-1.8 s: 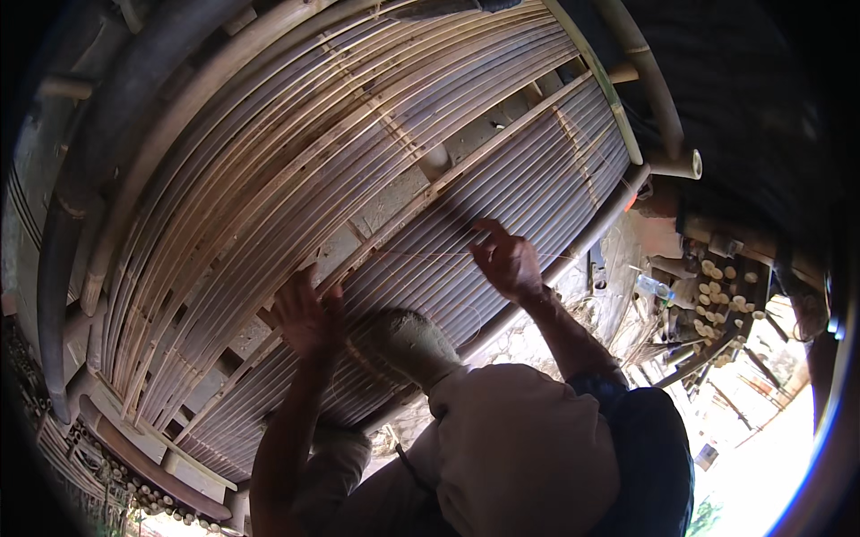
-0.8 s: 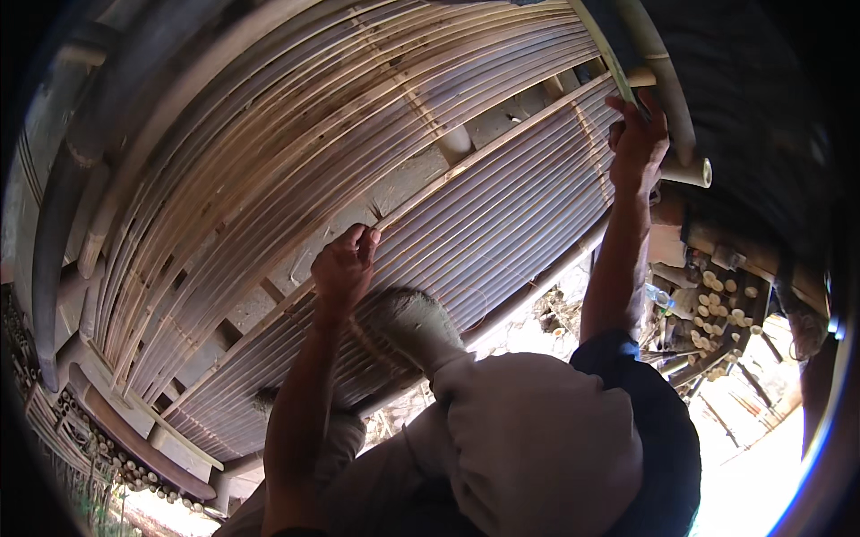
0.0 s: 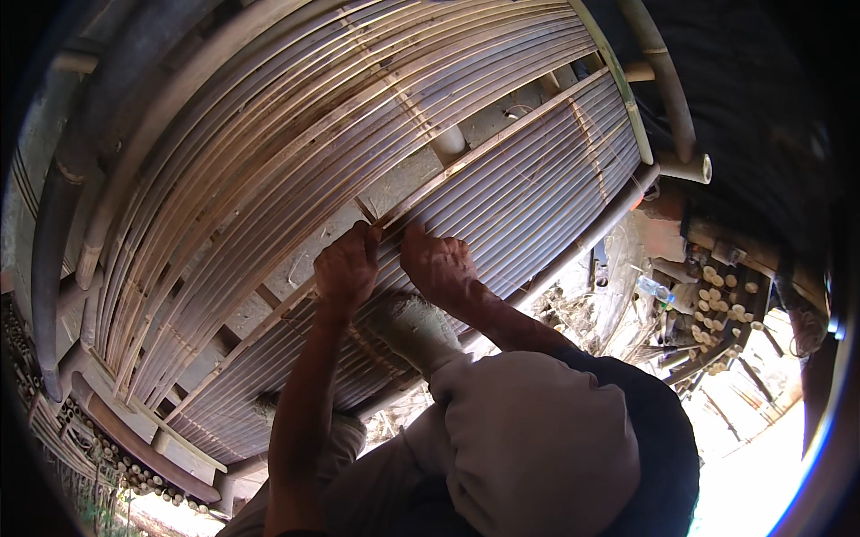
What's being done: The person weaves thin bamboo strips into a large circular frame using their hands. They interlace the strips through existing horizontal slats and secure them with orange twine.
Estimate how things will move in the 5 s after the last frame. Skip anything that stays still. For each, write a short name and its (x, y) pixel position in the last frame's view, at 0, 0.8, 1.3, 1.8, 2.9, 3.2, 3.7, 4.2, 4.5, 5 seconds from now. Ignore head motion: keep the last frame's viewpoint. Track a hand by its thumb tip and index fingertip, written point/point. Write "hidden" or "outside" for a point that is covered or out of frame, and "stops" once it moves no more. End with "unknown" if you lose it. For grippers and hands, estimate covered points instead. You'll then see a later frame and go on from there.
thin binding strand: (395, 236) (432, 237) hidden hidden (452, 251) (449, 282) (452, 283) (479, 209) (471, 204) (471, 204)
thin binding strand: hidden hidden hidden hidden hidden hidden hidden hidden (331, 355) (304, 336)
left hand: (377, 230)/(366, 240) (381, 231)/(374, 235) (401, 237)/(385, 234) (379, 222)/(368, 225) (369, 228)/(357, 219) (374, 230)/(366, 236) (379, 222)/(366, 236) (339, 311)/(342, 288) (313, 334)/(317, 320) (236, 359)/(228, 350)
right hand: (414, 251)/(416, 233) (456, 157)/(461, 160) (370, 211)/(385, 229) (365, 204)/(379, 230) (494, 293)/(506, 272) (544, 269)/(509, 294) (485, 307)/(483, 294) (598, 178)/(596, 167) (458, 227)/(450, 199) (328, 324)/(330, 308)

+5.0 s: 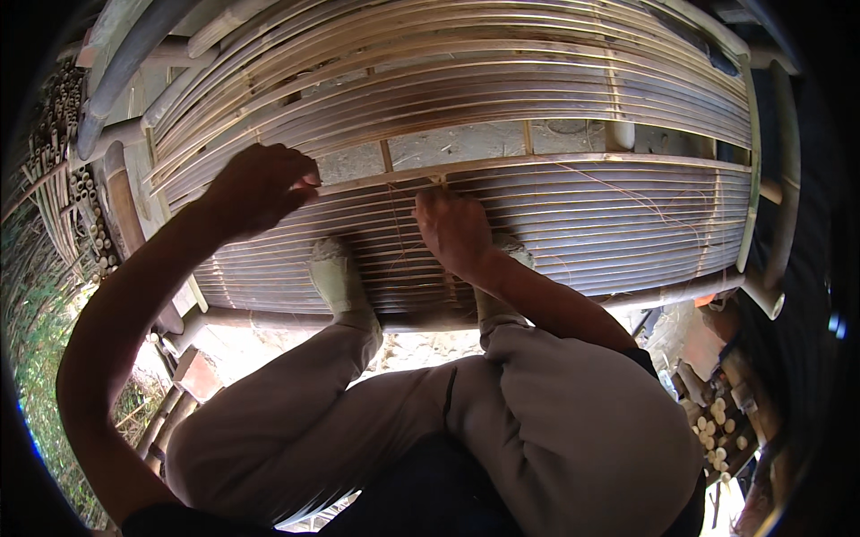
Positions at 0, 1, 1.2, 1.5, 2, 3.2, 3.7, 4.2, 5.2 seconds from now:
thin binding strand: (395, 215) (397, 203) (395, 198) (394, 191) (390, 195) (420, 200) (724, 115) (513, 140) (400, 174)
left hand: (317, 193)/(313, 181) (378, 188)/(372, 176) (377, 188)/(370, 177) (377, 185)/(371, 177) (374, 184)/(370, 174) (369, 189)/(359, 179) (338, 152)/(361, 175) (61, 126)/(81, 85) (382, 168)/(383, 169)
right hand: (418, 220)/(430, 207) (407, 202)/(417, 193) (409, 199)/(418, 189) (411, 191)/(420, 185) (403, 194)/(415, 188) (473, 224)/(488, 223) unknown

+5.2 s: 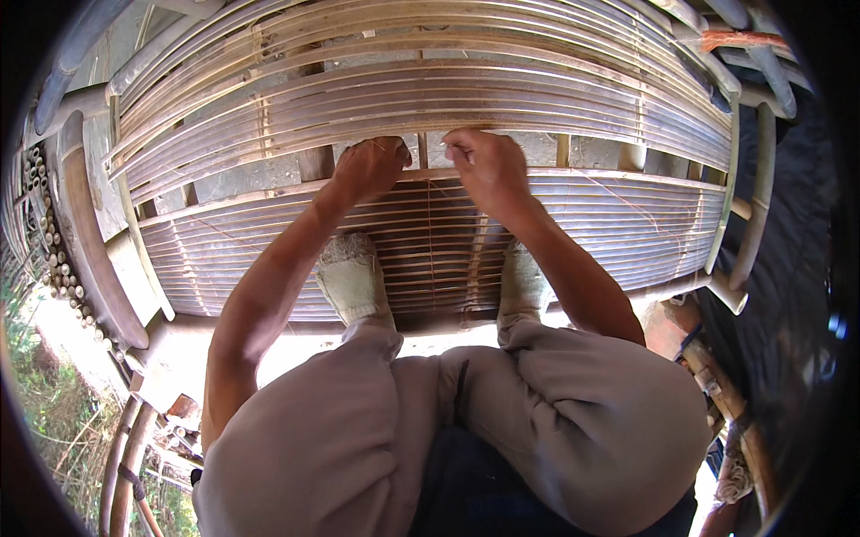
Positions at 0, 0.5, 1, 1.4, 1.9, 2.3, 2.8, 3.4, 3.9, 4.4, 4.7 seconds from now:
left hand: (403, 159)/(400, 159) (293, 112)/(287, 102) (401, 165)/(404, 157) (412, 168)/(433, 155) (422, 153)/(427, 155) (422, 159)/(416, 168) (404, 163)/(397, 164) (369, 188)/(352, 196) (366, 167)/(356, 149) (435, 167)/(442, 140) (419, 165)/(426, 149)
right hand: (451, 150)/(449, 143) (544, 129)/(540, 111) (512, 153)/(513, 157) (439, 150)/(445, 149) (441, 153)/(440, 165) (439, 159)/(434, 154) (463, 156)/(473, 155) (449, 138)/(431, 150) (476, 149)/(484, 158) (467, 166)/(474, 164) (467, 173)/(468, 172)

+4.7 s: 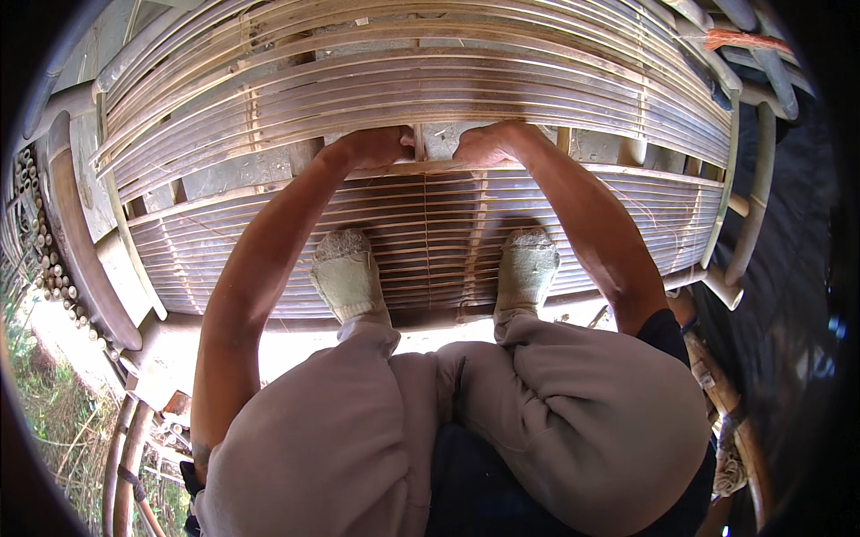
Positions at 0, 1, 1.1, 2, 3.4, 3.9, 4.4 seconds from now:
thin binding strand: (427, 166) (446, 189) (468, 184) (442, 188) hidden hidden hidden
thin binding strand: hidden hidden hidden hidden (712, 239) (712, 239) (709, 213)
left hand: (413, 157)/(420, 140) (397, 167)/(396, 140) (419, 167)/(420, 145) (416, 161)/(402, 164) (654, 154)/(641, 132) (668, 170)/(655, 155) (673, 163)/(662, 160)
right hand: (463, 166)/(464, 164) (705, 331)/(687, 327) (741, 351)/(744, 313) (467, 225)/(489, 231) (725, 225)/(722, 206) (718, 175)/(712, 184) (691, 159)/(679, 174)

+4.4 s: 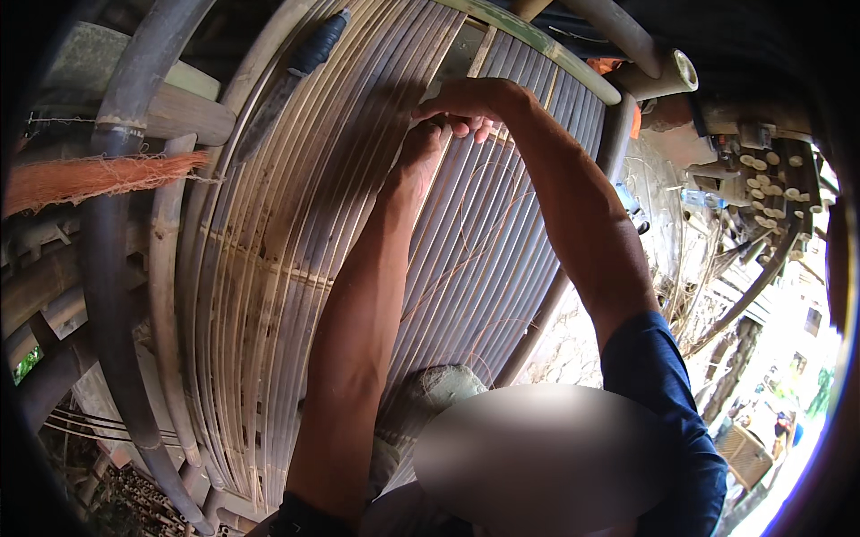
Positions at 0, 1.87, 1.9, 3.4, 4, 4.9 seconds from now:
thin binding strand: (484, 154) (519, 166) (507, 167) hidden hidden hidden
thin binding strand: hidden hidden hidden hidden (337, 494) (286, 493)
left hand: (435, 120)/(436, 122) (454, 124)/(446, 143) (453, 125)/(445, 143) (311, 490)/(317, 498) (329, 500)/(334, 493) (302, 513)/(299, 508)
right hand: (418, 114)/(443, 132) (546, 52)/(537, 48) (541, 60)/(535, 60) (194, 369)/(157, 332) (278, 502)/(272, 493) (255, 471)/(259, 465)

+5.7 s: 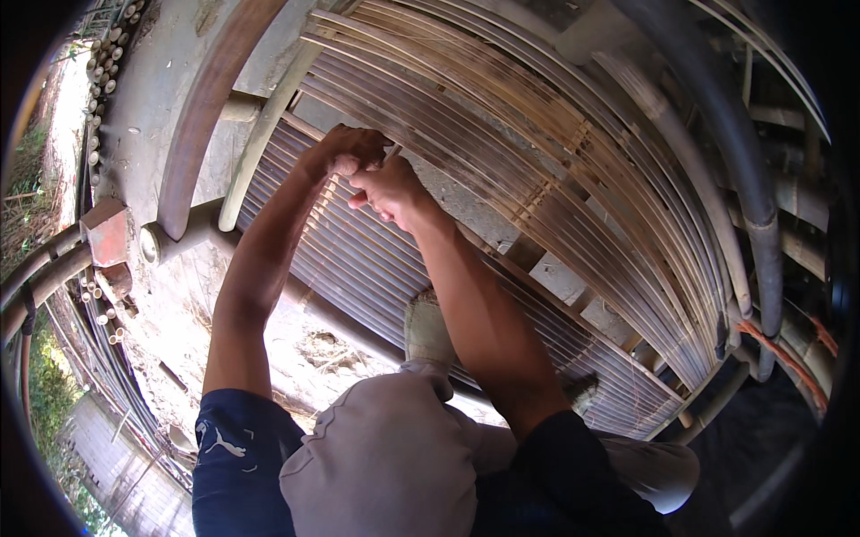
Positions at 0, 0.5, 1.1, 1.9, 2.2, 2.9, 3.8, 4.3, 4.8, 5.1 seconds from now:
thin binding strand: (363, 168) (389, 146) (432, 258) (435, 271) (435, 293) (536, 222) (481, 202) (405, 152) (375, 161) (392, 134)
long bamboo slat: hidden hidden hidden (470, 201) (470, 201) (544, 276) (522, 265) (501, 243) (496, 237) (499, 246)
left hand: (376, 160)/(384, 152) (355, 139)/(348, 145) (386, 163)/(387, 158) (434, 243)/(428, 239) (435, 273)/(411, 269) (441, 187)/(440, 181) (448, 201)/(455, 192) (376, 141)/(373, 145) (381, 156)/(390, 145) (361, 135)/(358, 140)
right hand: (354, 182)/(358, 185) (408, 174)/(405, 152) (464, 375)/(468, 380) (441, 305)/(458, 302) (444, 321)/(454, 316) (627, 263)/(636, 257) (509, 231)/(518, 204) (441, 170)/(442, 175) (367, 163)/(369, 168) (404, 152)/(414, 139)

